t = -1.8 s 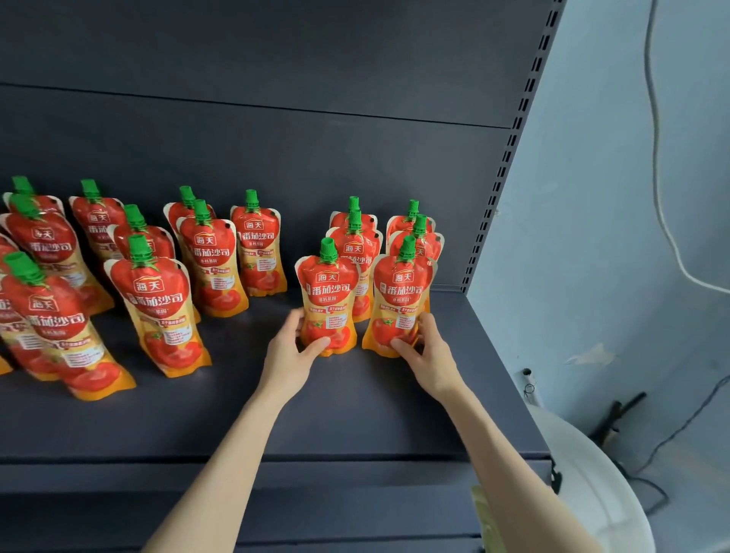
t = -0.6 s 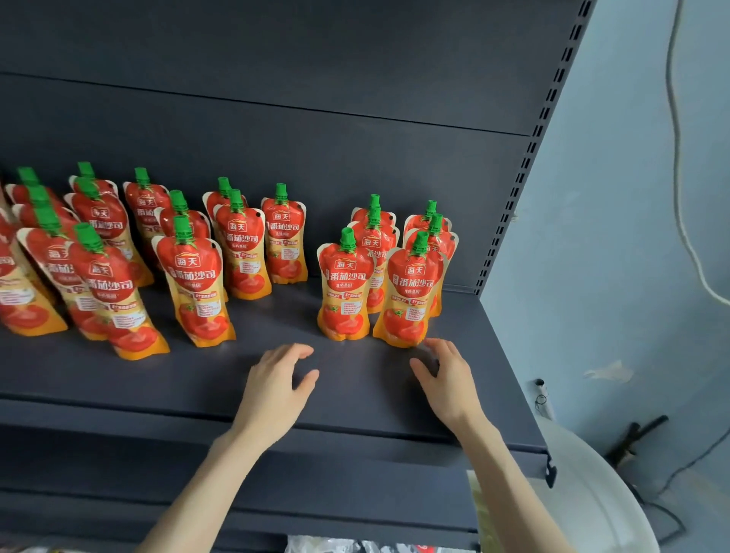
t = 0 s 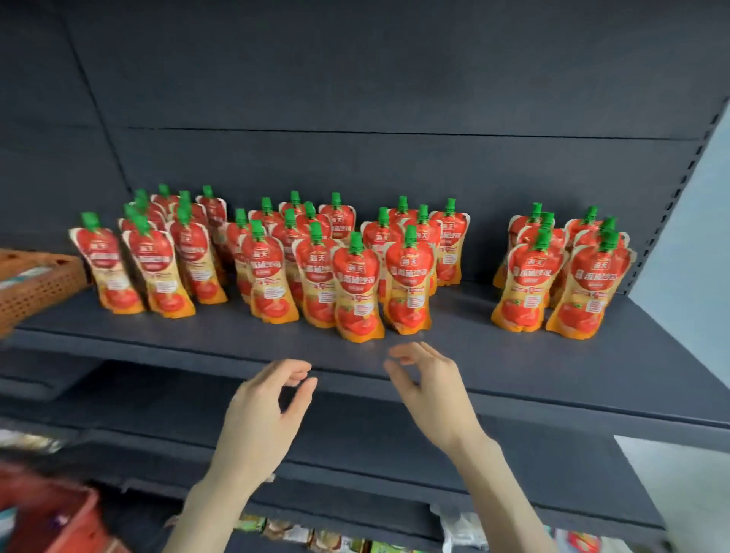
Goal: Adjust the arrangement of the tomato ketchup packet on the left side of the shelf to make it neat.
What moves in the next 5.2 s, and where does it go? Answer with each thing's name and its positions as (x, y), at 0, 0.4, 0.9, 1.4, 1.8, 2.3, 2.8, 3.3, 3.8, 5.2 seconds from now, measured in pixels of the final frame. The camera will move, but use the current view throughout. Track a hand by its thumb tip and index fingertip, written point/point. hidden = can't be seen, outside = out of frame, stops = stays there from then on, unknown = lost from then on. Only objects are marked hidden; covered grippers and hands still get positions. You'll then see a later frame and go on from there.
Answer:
red ketchup pouch with green cap: (165, 203) (165, 203) (165, 203) (165, 203) (157, 199) (157, 193) (136, 186) (121, 179) (89, 163) (89, 163)
red ketchup pouch with green cap: (211, 213) (211, 213) (211, 213) (211, 213) (202, 204) (204, 203) (187, 196) (166, 188) (107, 164) (107, 164)
red ketchup pouch with green cap: hidden hidden hidden (134, 213) (134, 213) (134, 213) (134, 213) (134, 213) (134, 213) (161, 210)
red ketchup pouch with green cap: hidden (176, 212) (176, 212) (176, 212) (176, 212) (176, 212) (176, 212) (176, 212) (176, 212) (199, 212)
left hand: (312, 383)/(311, 368) (114, 287)/(119, 279) (110, 165)/(114, 164) (149, 171)/(156, 171) (159, 181)/(168, 191) (177, 183)/(185, 191) (170, 183)/(181, 192) (171, 183)/(182, 191) (144, 164)/(158, 171) (157, 186)/(170, 194)
right hand: (388, 357)/(387, 345) (187, 260)/(190, 251) (160, 162)/(165, 165) (184, 176)/(199, 176) (192, 186)/(197, 193) (208, 188)/(214, 195) (207, 188)/(213, 194) (205, 188)/(212, 194) (190, 166)/(199, 166) (193, 191)/(194, 195)

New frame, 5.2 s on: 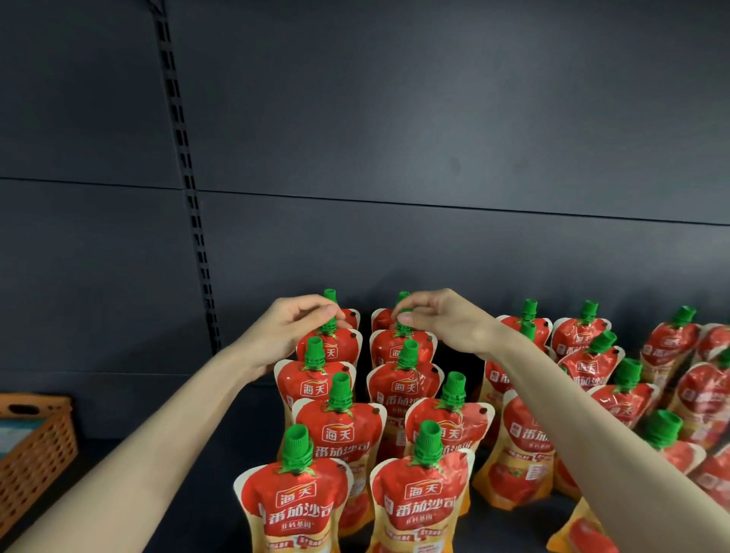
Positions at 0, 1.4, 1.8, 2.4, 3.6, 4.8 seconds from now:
left hand: (335, 308)/(347, 317) (336, 308)/(347, 315) (336, 309)/(349, 314) (319, 342)/(335, 339) (327, 339)/(344, 338) (326, 340)/(344, 339)
right hand: (398, 313)/(390, 317) (397, 313)/(388, 315) (398, 313)/(389, 313) (399, 343)/(385, 339) (409, 337)/(396, 339) (406, 352)/(393, 346)

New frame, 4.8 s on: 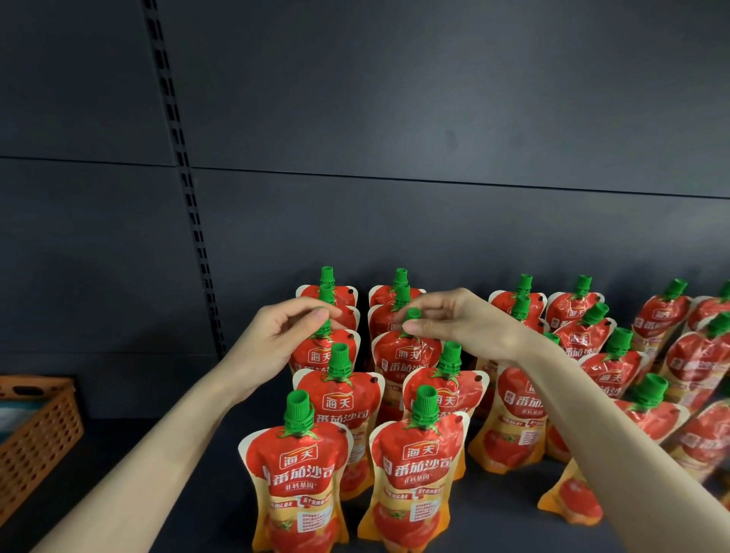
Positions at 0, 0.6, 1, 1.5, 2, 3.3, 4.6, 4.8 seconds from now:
red ketchup pouch with green cap: (341, 412) (341, 412) (340, 406) (324, 398) (325, 396) (318, 384) stops
red ketchup pouch with green cap: (448, 397) (448, 397) (438, 390) (416, 388) (414, 389) (413, 383) stops
red ketchup pouch with green cap: (298, 483) (298, 483) (298, 483) (298, 483) (298, 483) (314, 471) stops
left hand: (325, 313)/(342, 313) (342, 345)/(356, 331) (345, 359)/(351, 352) (317, 350)/(339, 347) (321, 348)/(342, 345) (333, 532)/(317, 484) (333, 524)/(313, 470) (333, 527)/(316, 476)
right hand: (404, 324)/(391, 319) (445, 352)/(430, 334) (429, 353)/(416, 350) (414, 351)/(398, 348) (414, 353)/(397, 346) (415, 530)/(424, 483) (410, 531)/(423, 469) (409, 531)/(422, 471)

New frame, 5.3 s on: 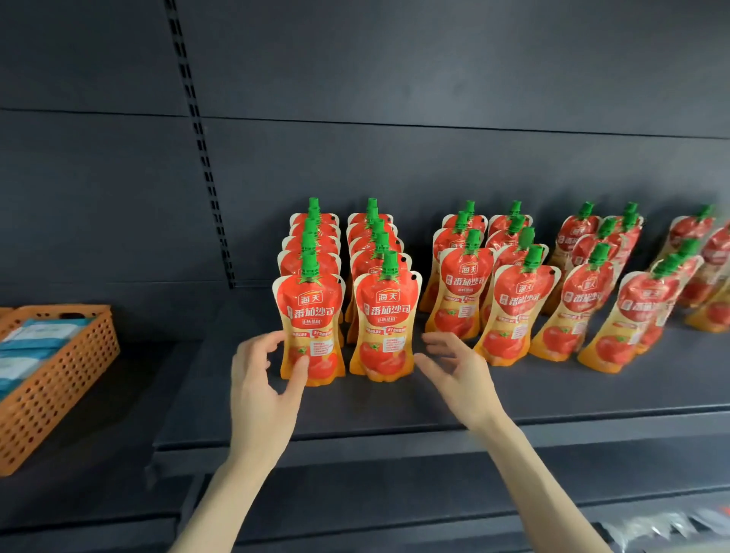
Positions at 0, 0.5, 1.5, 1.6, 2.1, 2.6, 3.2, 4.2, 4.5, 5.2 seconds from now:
red ketchup pouch with green cap: (465, 222) (465, 222) (471, 225) (462, 224) (431, 228) (432, 228) (434, 228) (455, 214) stops
red ketchup pouch with green cap: (509, 225) (509, 225) (516, 220) (507, 220) (486, 221) (487, 223) (491, 221) (493, 211) stops
red ketchup pouch with green cap: (453, 241) (453, 241) (453, 241) (453, 241) (453, 241) (453, 241) (453, 241) (451, 242) (438, 244) (441, 241)
left hand: (309, 359)/(288, 333) (443, 234)/(448, 230) (473, 205)/(464, 215) (465, 204)/(457, 215) (438, 207)/(432, 216) (439, 207)/(434, 217) (441, 207)/(435, 217) (463, 219)/(456, 226) (452, 217)/(446, 225) (450, 217)/(447, 226)
right hand: (415, 352)/(420, 333) (523, 239)/(514, 235) (501, 206)/(495, 212) (492, 207)/(486, 213) (472, 207)/(467, 215) (471, 209)/(468, 218) (473, 210)/(469, 217) (497, 217)/(496, 228) (482, 215)/(479, 227) (489, 220)/(481, 230)

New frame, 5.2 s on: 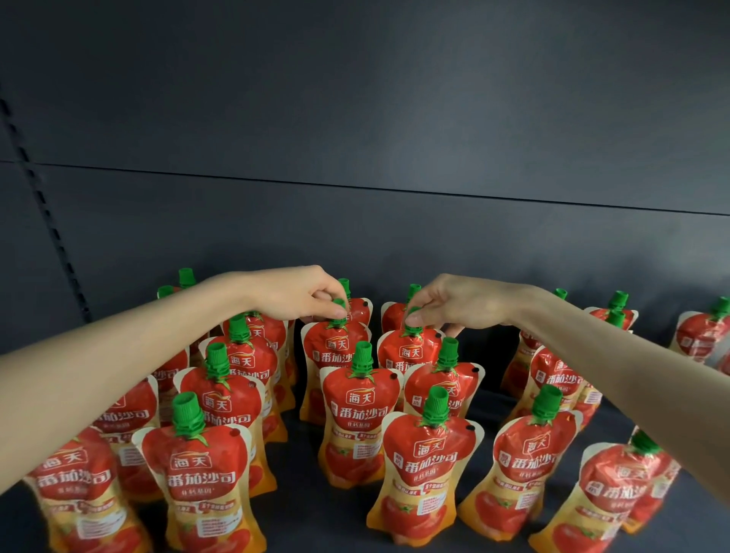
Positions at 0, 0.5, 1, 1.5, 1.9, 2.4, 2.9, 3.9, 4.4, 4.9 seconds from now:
red ketchup pouch with green cap: (334, 345) (335, 344) (335, 343) (336, 343) (346, 334) stops
red ketchup pouch with green cap: (357, 422) (357, 422) (357, 422) (357, 422) (357, 422) (357, 421) (337, 399) (332, 399) (331, 402) (332, 396)
red ketchup pouch with green cap: (441, 388) (441, 388) (441, 388) (441, 388) (441, 388) (444, 387) (415, 375) (413, 374) (414, 375) (417, 367)
left hand: (351, 311)/(352, 319) (349, 308)/(350, 314) (350, 309)/(349, 314) (350, 308)/(354, 312) (347, 296)/(352, 291) (377, 359)/(377, 362) (353, 334)/(350, 341) (347, 333)/(346, 339) (346, 333)/(345, 338) (349, 314)/(352, 304)
right hand: (406, 317)/(400, 327) (407, 311)/(402, 319) (405, 310)/(401, 318) (405, 311)/(401, 317) (406, 308)/(404, 309) (436, 361)/(421, 354) (409, 338)/(401, 338) (408, 336)/(399, 334) (408, 336)/(398, 336) (421, 328)/(416, 318)

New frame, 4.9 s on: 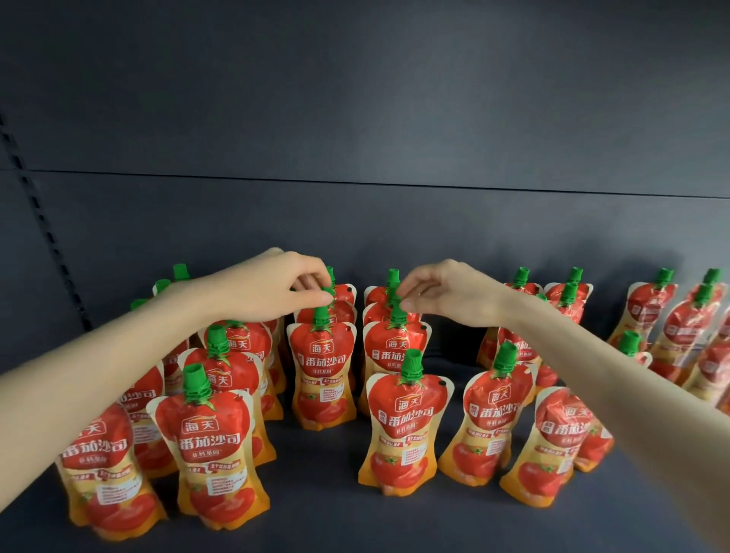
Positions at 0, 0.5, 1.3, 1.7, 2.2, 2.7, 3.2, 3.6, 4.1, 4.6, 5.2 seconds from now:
red ketchup pouch with green cap: (404, 431) (409, 433) (348, 451) (344, 429) (333, 407) (323, 401) (320, 399) (320, 399) (320, 401) (319, 404) (333, 424)
red ketchup pouch with green cap: (488, 422) (493, 424) (431, 438) (422, 419) (405, 401) (402, 401) (401, 400) (401, 403) (400, 404) (400, 407) (415, 418)
left hand: (335, 294)/(338, 286) (447, 389)/(439, 345) (372, 434)/(322, 364) (363, 472)/(318, 440) (347, 451)/(306, 418) (338, 441)/(292, 414) (334, 438)/(288, 411) (334, 437)/(290, 411) (334, 437)/(289, 410) (333, 441)/(288, 412) (506, 502)/(497, 478)
right hand: (400, 304)/(395, 296) (501, 376)/(483, 347) (427, 393)/(438, 337) (414, 454)/(432, 418) (402, 441)/(417, 416) (388, 438)/(412, 407) (390, 438)/(410, 409) (393, 437)/(408, 409) (393, 436)/(410, 406) (394, 440)/(414, 407) (604, 494)/(594, 483)

